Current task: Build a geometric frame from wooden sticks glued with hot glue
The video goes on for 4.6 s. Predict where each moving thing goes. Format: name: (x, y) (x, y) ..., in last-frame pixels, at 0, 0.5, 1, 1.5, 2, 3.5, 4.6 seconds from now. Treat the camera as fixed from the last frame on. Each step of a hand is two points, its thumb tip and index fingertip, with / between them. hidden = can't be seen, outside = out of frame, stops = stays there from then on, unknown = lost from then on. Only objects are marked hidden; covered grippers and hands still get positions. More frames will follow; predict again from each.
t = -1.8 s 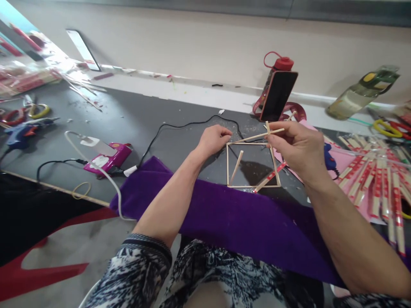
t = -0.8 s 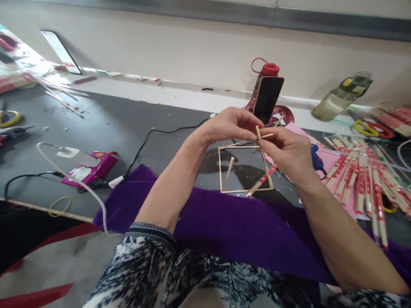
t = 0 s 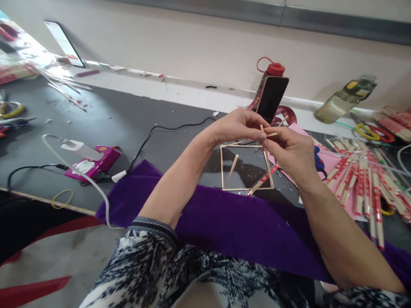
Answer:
right hand: (261, 140)/(260, 134) (262, 140)/(259, 134) (262, 141)/(260, 132) (262, 142)/(259, 129) (262, 143)/(260, 135) (293, 129)/(288, 122) (277, 135)/(271, 130)

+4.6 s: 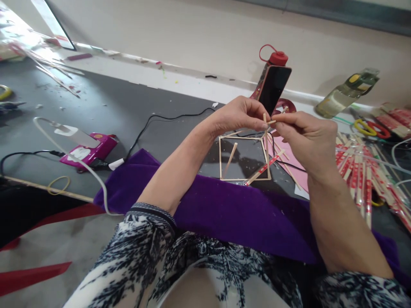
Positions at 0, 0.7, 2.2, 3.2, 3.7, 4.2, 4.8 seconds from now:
left hand: (269, 130)/(267, 126) (266, 129)/(265, 124) (268, 122)/(266, 117) (266, 121)/(266, 118) (267, 121)/(266, 118) (266, 120)/(265, 118) (268, 118)/(264, 117)
right hand: (276, 125)/(270, 119) (267, 132)/(268, 112) (267, 131)/(266, 111) (271, 131)/(265, 112) (269, 132)/(265, 112) (269, 132)/(265, 113) (271, 132)/(262, 112)

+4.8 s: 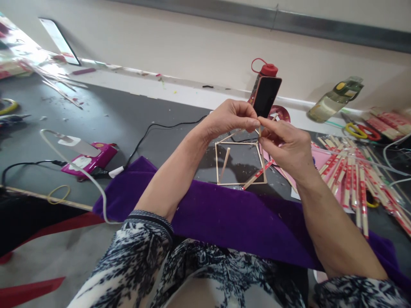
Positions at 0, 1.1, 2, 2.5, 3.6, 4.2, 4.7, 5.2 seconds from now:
left hand: (260, 125)/(257, 125) (261, 127)/(257, 125) (263, 127)/(260, 125) (261, 132)/(262, 123) (220, 39)/(210, 54) (216, 114)/(216, 111) (211, 138)/(211, 139) (221, 163)/(223, 150)
right hand: (263, 138)/(254, 120) (263, 138)/(255, 121) (264, 137)/(260, 121) (265, 136)/(262, 120) (316, 137)/(314, 124) unknown

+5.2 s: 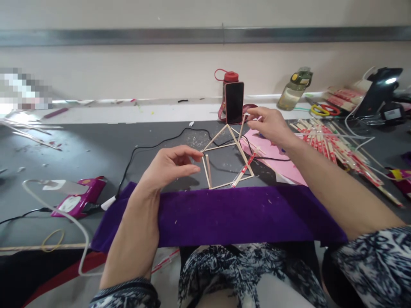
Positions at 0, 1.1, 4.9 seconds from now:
wooden stick frame: (228, 158) (226, 161) (214, 162)
left hand: (202, 170)/(203, 157) (213, 173)/(215, 170) (176, 161)/(183, 160)
right hand: (249, 124)/(243, 115) (243, 132)/(241, 126) (262, 171)/(256, 169)

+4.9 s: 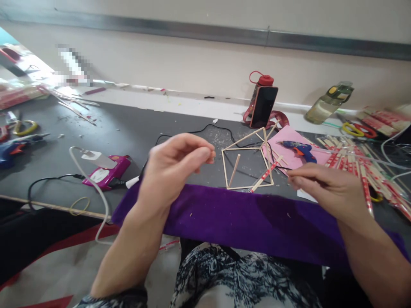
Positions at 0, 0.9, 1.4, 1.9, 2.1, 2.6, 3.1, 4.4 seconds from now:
left hand: (212, 154)/(217, 154) (223, 154)/(220, 155) (217, 152)/(219, 151) (220, 153)/(220, 152) stops
right hand: (292, 180)/(286, 177) (283, 158)/(277, 160) (261, 152)/(257, 155) (277, 154)/(273, 158) (280, 152)/(272, 153) (278, 148)/(269, 145) (267, 181)/(258, 178) (236, 160)/(232, 157)

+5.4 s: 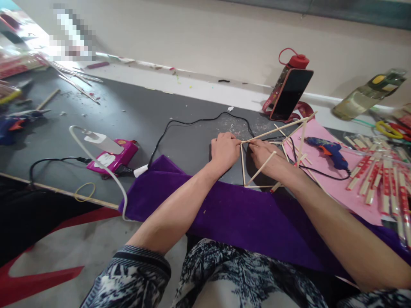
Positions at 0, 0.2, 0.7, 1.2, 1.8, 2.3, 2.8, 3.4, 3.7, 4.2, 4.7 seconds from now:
left hand: (238, 144)/(241, 146) (238, 144)/(241, 145) (257, 141)/(263, 121) (286, 152)/(293, 138) (288, 141)/(286, 140) (291, 140)/(288, 139) (286, 140)/(286, 138) stops
right hand: (253, 153)/(247, 148) (253, 153)/(247, 149) (252, 154)/(247, 151) (250, 155)/(247, 152) (253, 156)/(248, 155) (275, 169)/(259, 151) (367, 207)/(348, 184) (361, 231)/(334, 219) (304, 226)/(282, 213) (292, 218)/(274, 208) (290, 210)/(276, 204)

